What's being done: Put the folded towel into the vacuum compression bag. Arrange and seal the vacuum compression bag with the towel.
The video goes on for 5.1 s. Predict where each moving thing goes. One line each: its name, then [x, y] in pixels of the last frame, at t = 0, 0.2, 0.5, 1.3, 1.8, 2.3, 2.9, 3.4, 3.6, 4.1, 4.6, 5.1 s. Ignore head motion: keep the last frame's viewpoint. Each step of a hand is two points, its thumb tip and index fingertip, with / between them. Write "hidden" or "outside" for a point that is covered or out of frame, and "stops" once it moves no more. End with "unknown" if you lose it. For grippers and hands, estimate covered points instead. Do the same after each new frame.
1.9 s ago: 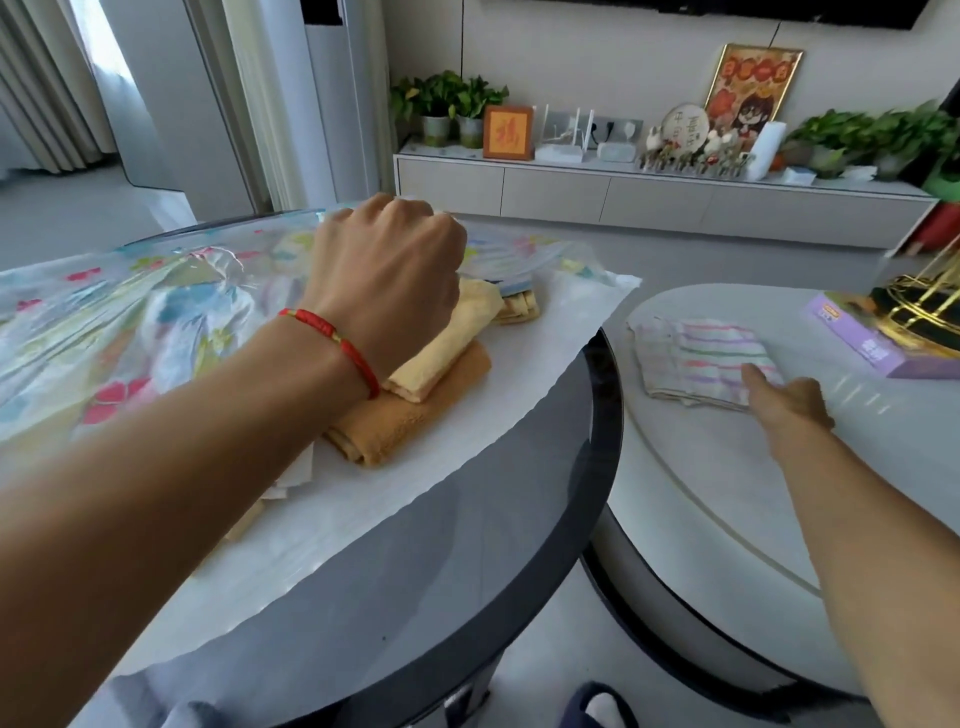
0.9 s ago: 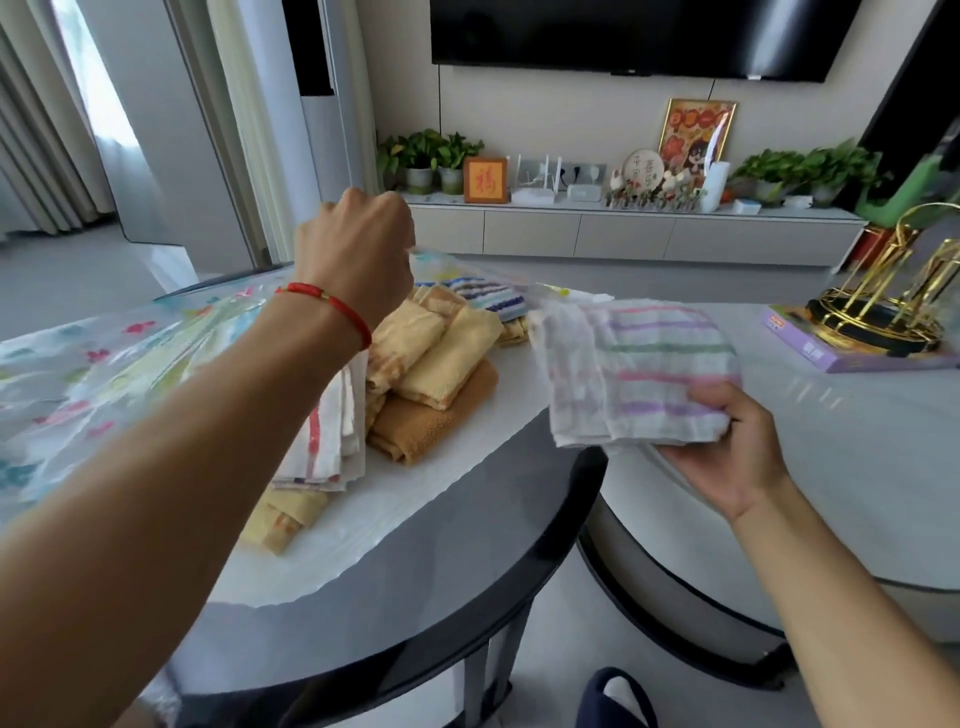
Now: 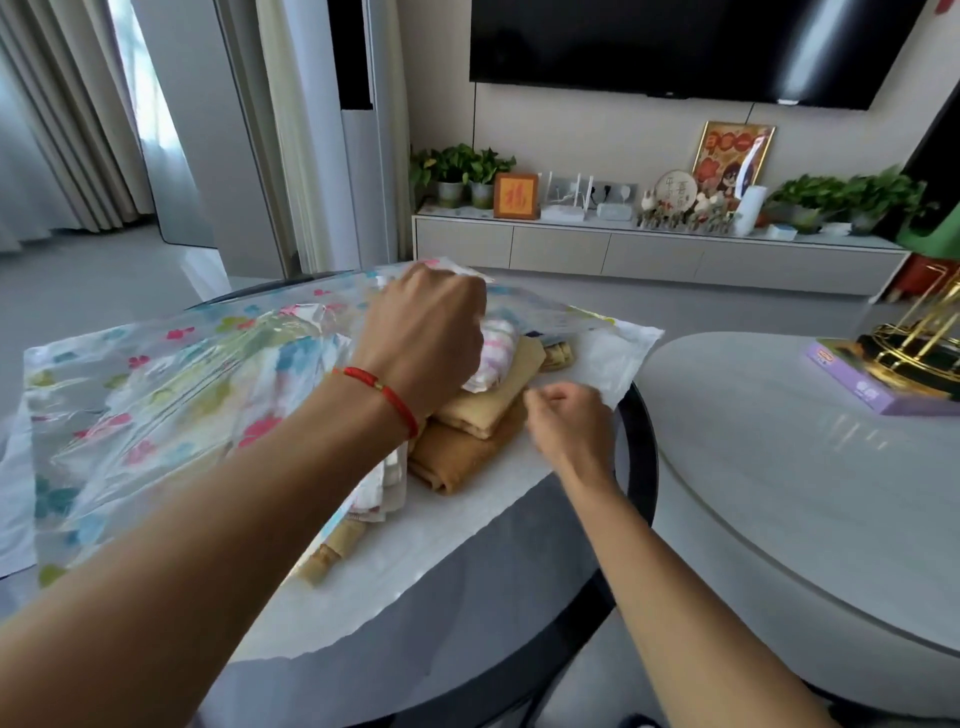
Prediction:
flower-printed clear vacuum bag: [300, 383] [307, 403] [316, 401] [342, 405] [345, 406] [320, 401] [301, 388] [330, 422] [330, 422] [350, 435] [371, 432] [374, 437]
left hand: [461, 311]/[475, 305] [469, 395]/[475, 385] [457, 438]/[465, 420] [329, 470]/[362, 446] [384, 535]/[386, 509] [287, 428]/[318, 435] [281, 424]/[317, 429] [416, 542]/[419, 515] [419, 564]/[411, 560] [679, 535]/[665, 501] [677, 503]/[669, 507] [639, 529]/[651, 537]
right hand: [531, 394]/[530, 415] [602, 397]/[633, 376] [596, 424]/[592, 405] [544, 564]/[519, 541] [422, 527]/[388, 480] [350, 479]/[340, 432] [406, 503]/[399, 467] [456, 559]/[430, 511] [495, 591]/[461, 550] [685, 508]/[684, 534] [684, 489]/[716, 507] [679, 487]/[718, 509]

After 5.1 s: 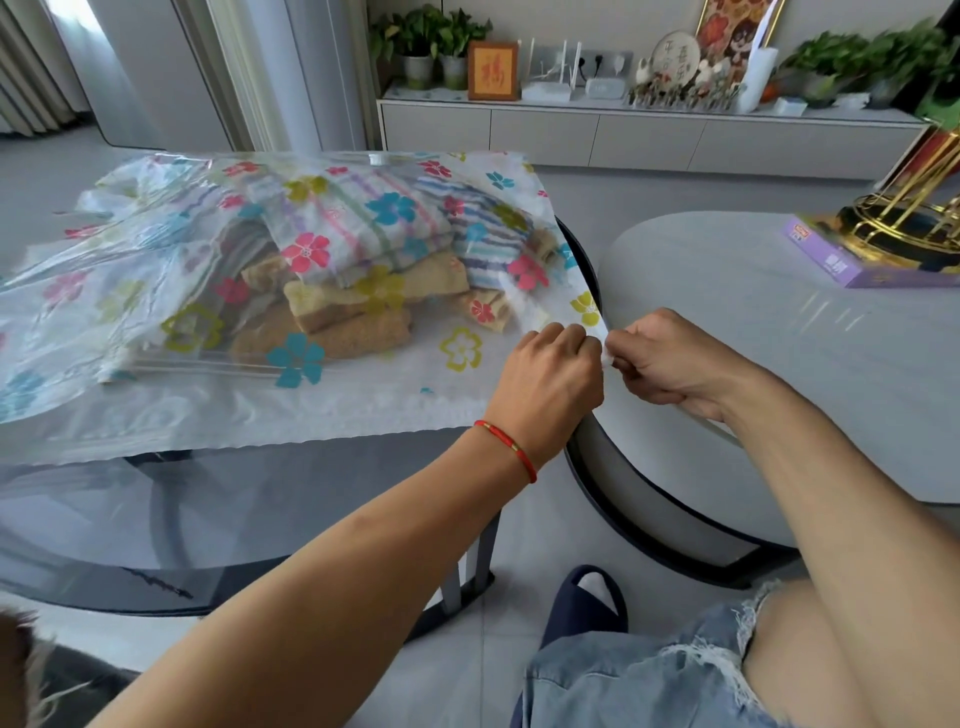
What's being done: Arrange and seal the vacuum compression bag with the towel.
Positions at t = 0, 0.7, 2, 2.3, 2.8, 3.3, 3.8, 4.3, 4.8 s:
flower-printed clear vacuum bag: [273, 293] [259, 293] [224, 280] [235, 280] [219, 289] [243, 293] [239, 293] [239, 286] [248, 285]
left hand: [563, 385]/[569, 388] [562, 374]/[558, 390] [452, 378]/[438, 401] [362, 372]/[361, 395] [315, 377]/[312, 390] [226, 385]/[221, 386] [118, 409]/[115, 404] [63, 414]/[61, 402] outside
right hand: [610, 347]/[639, 361] [603, 346]/[635, 359] [531, 372]/[528, 371] [566, 380]/[538, 378] [361, 394]/[359, 386] [426, 388]/[413, 385] [204, 432]/[181, 393] [233, 403]/[209, 422] [241, 414]/[221, 432]

